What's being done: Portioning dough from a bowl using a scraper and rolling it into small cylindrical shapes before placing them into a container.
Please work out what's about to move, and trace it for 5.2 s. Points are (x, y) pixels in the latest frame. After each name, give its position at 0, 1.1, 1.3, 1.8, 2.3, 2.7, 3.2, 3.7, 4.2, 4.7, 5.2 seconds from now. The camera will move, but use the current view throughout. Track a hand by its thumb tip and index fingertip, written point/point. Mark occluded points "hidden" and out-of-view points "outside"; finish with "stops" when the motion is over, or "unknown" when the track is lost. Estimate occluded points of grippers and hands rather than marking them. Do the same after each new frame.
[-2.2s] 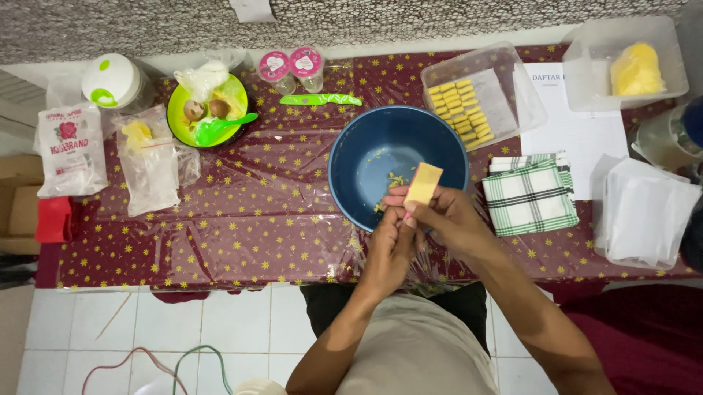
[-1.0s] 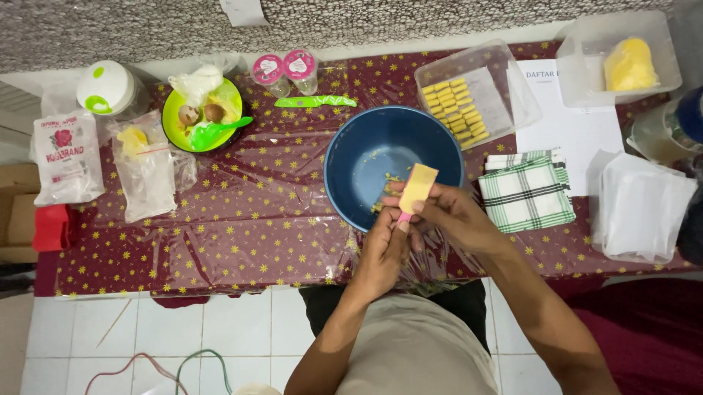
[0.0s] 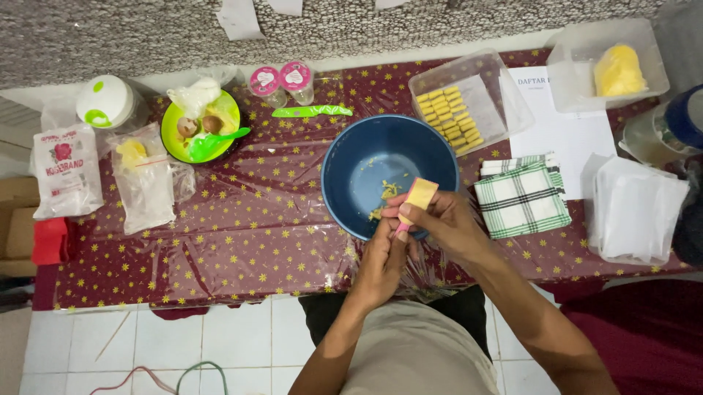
pink plastic scraper: (414, 207) (409, 210) (409, 209) (407, 209) (406, 208) (409, 210) (409, 208) (414, 219) (405, 214) (400, 210) (396, 217)
small yellow dough portion: (418, 199) (414, 204) (412, 202) (411, 202) (410, 202) (411, 203) (411, 202) (419, 218) (411, 215) (408, 211) (403, 218)
left hand: (403, 229)/(414, 233) (401, 233)/(413, 235) (400, 234)/(412, 236) (399, 234)/(412, 234) (400, 235)/(413, 234) (400, 236)/(413, 236) (401, 233)/(414, 233) (396, 241)/(401, 243) (385, 229)/(390, 233) (377, 230)/(381, 235) (374, 232)/(382, 235)
right hand: (397, 205)/(388, 201) (403, 192)/(389, 204) (403, 191)/(385, 202) (409, 186)/(385, 198) (423, 184)/(398, 173) (440, 178)/(404, 168) (422, 192)/(397, 178) (429, 201)/(416, 186) (410, 204)/(407, 201) (415, 188)/(409, 182) (405, 209)/(403, 205)

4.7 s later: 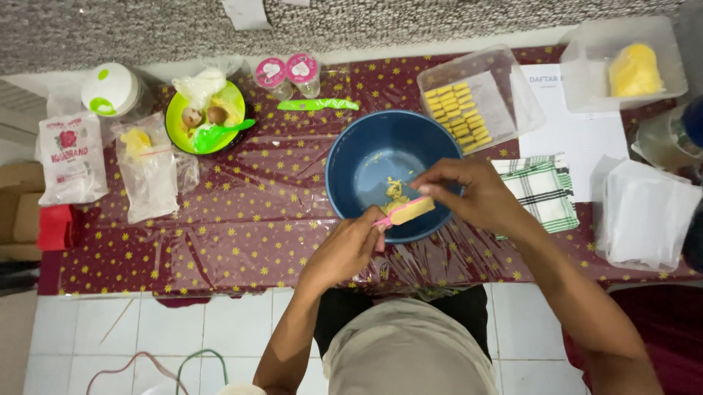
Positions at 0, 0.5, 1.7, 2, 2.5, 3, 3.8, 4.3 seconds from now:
pink plastic scraper: (404, 210) (400, 216) (393, 193) (393, 190) (399, 192) (400, 192) (410, 196) (409, 198)
small yellow dough portion: (413, 211) (407, 217) (396, 186) (395, 182) (401, 183) (401, 183) (411, 188) (413, 189)
left hand: (380, 229)/(385, 234) (378, 231)/(385, 234) (385, 219)/(398, 217) (385, 217)/(398, 215) (395, 214)/(408, 212) (397, 215)/(410, 213) (406, 220)/(419, 217) (403, 218)/(416, 218)
right hand: (420, 187)/(414, 181) (410, 208)/(407, 204) (413, 189)/(415, 179) (416, 182)/(410, 179) (420, 185)/(410, 183) (416, 185)/(404, 186) (431, 167)/(417, 155) (429, 169)/(414, 166)

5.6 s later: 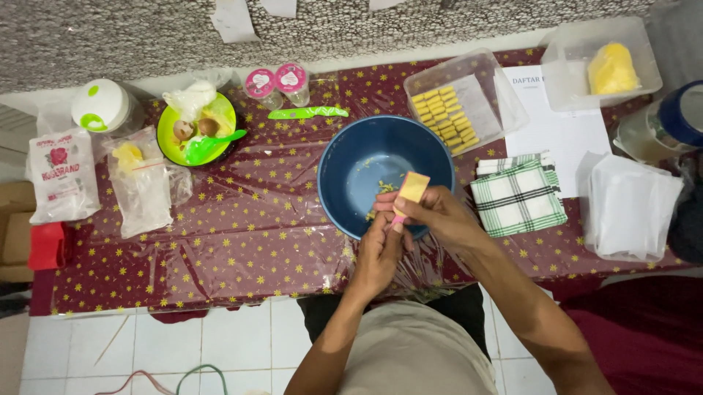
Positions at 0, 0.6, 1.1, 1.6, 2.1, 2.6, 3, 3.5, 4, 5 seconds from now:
small yellow dough portion: (412, 191) (416, 198) (413, 202) (414, 201) (411, 201) (411, 200) (410, 199) (398, 196) (403, 197) (418, 192)
left hand: (398, 225)/(409, 227) (398, 226)/(410, 229) (398, 227)/(409, 229) (397, 229)/(410, 231) (396, 230)/(408, 231) (397, 229)/(409, 230) (396, 229)/(409, 229) (383, 227)/(394, 226) (382, 225)/(391, 228) (401, 231)/(412, 224)
right hand: (391, 198)/(386, 213) (393, 193)/(391, 214) (401, 188)/(388, 203) (408, 187)/(387, 188) (407, 184)/(384, 182) (416, 177)/(388, 182) (426, 171)/(391, 175) (420, 176)/(418, 179) (422, 182)/(409, 156) (395, 215)/(386, 191)

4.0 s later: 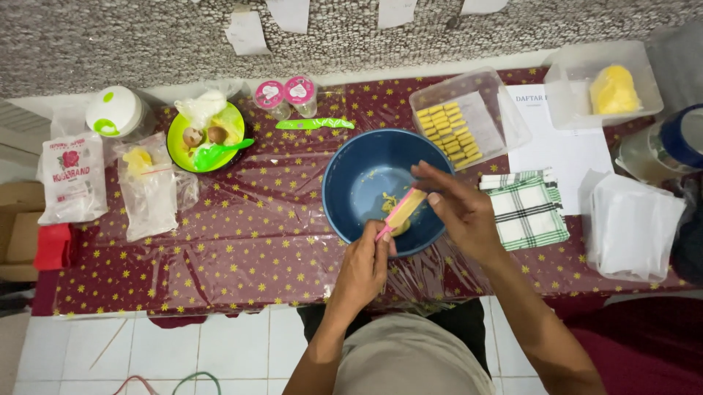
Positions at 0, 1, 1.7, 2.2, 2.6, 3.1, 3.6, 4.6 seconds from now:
pink plastic scraper: (398, 214) (417, 213) (422, 218) (422, 221) (423, 224) (420, 222) stops
small yellow dough portion: (406, 208) (421, 204) (428, 210) (431, 210) (436, 206) stops
left hand: (385, 236)/(394, 239) (404, 242)/(415, 236) (405, 245)/(420, 242) (409, 247)/(424, 245) (409, 250)/(425, 245) (407, 247)/(424, 242) (404, 251)/(422, 243) (401, 251)/(420, 242)
right hand: (426, 195)/(414, 169) (398, 226)/(389, 202) (397, 240)/(396, 194) (405, 230)/(400, 192) (421, 214)/(408, 193) (409, 238)/(407, 184) (415, 219)/(412, 181) (418, 216)/(415, 185)

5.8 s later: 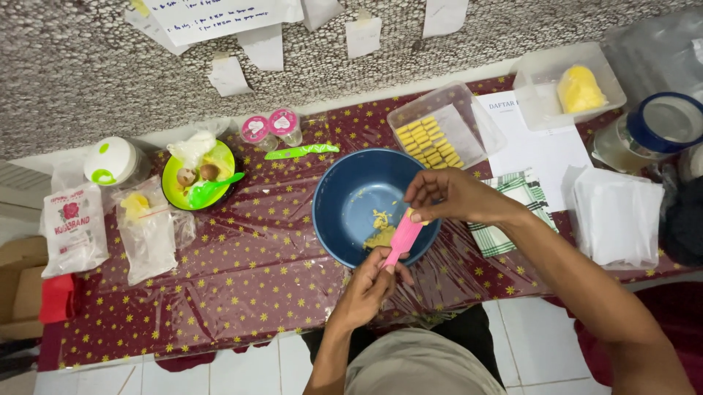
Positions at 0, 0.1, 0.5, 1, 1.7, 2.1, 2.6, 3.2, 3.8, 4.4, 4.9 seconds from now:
pink plastic scraper: (403, 238) (404, 237) (400, 238) (398, 239) (396, 239) (381, 235) (374, 226) (370, 218) stops
small yellow dough portion: (417, 215) (419, 215) (414, 211) (413, 212) (417, 197) (426, 179) (462, 134) hidden hidden hidden hidden
left hand: (393, 264)/(407, 255) (393, 264)/(408, 255) (389, 264)/(405, 254) (389, 262)/(403, 253) (385, 265)/(400, 256) (371, 263)/(386, 253) (367, 251)/(377, 246) (363, 238)/(375, 235) stops
right hand: (412, 219)/(407, 203) (413, 217)/(408, 203) (410, 209)/(408, 204) (410, 221)/(406, 204) (415, 190)/(410, 189) (430, 186)/(422, 178) (462, 134)/(461, 131) (448, 110)/(446, 113) (444, 110)/(440, 114) (451, 106)/(446, 102) (450, 100)/(444, 106)

